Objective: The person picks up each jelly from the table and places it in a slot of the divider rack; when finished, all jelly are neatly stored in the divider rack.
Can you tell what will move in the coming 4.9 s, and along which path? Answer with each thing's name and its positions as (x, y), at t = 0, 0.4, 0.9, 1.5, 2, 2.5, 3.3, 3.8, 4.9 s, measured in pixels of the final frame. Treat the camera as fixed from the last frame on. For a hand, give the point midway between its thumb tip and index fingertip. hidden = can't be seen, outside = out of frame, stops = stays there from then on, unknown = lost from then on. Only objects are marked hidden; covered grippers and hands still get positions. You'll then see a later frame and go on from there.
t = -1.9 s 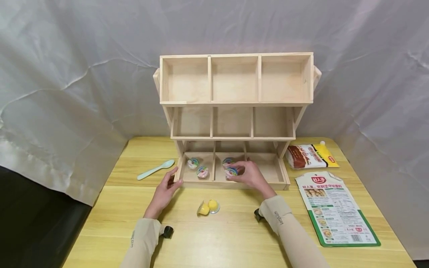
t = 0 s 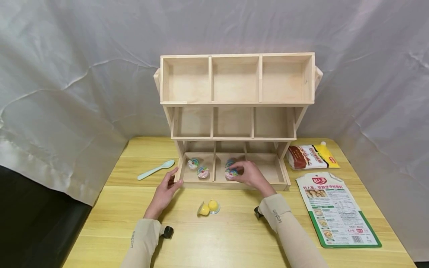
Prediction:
right hand: (231, 175) (231, 175) (232, 167) (232, 163) (234, 164) (233, 162) (226, 176) (214, 201) (215, 201)

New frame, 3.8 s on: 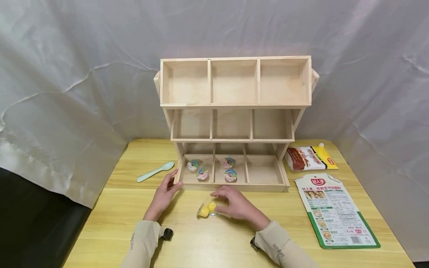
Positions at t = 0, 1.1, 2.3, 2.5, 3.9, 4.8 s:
yellow jelly cup with rainbow lid: (212, 207) (215, 202) (226, 179) (228, 178) (237, 173) (262, 168)
right hand: (214, 202) (214, 203) (224, 178) (225, 177) (236, 173) (262, 169)

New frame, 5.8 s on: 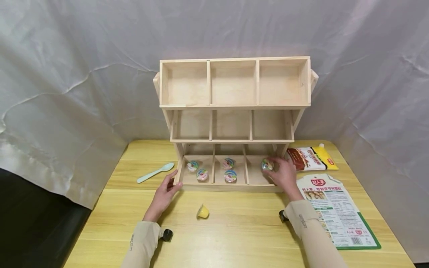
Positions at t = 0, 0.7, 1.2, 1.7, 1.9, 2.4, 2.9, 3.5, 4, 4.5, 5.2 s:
yellow jelly cup with rainbow lid: (203, 213) (203, 213) (203, 213) (203, 213) (203, 213) (203, 213) (203, 213) (203, 213) (202, 210) (207, 204) (221, 186)
right hand: (267, 165) (266, 166) (266, 167) (267, 166) (267, 165) (263, 164) (231, 177) (196, 206) (196, 212) (200, 205) (216, 188)

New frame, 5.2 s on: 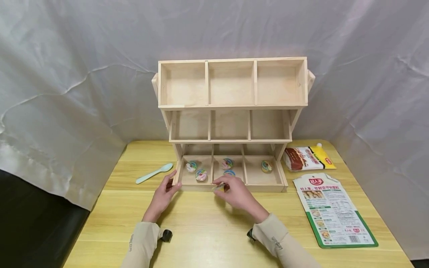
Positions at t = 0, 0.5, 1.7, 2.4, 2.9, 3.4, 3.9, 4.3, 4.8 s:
yellow jelly cup with rainbow lid: (220, 186) (228, 179) (246, 174) (255, 171) (258, 170) (257, 171) (255, 174) stops
right hand: (214, 188) (222, 179) (242, 171) (251, 170) (254, 170) (253, 172) (251, 174) stops

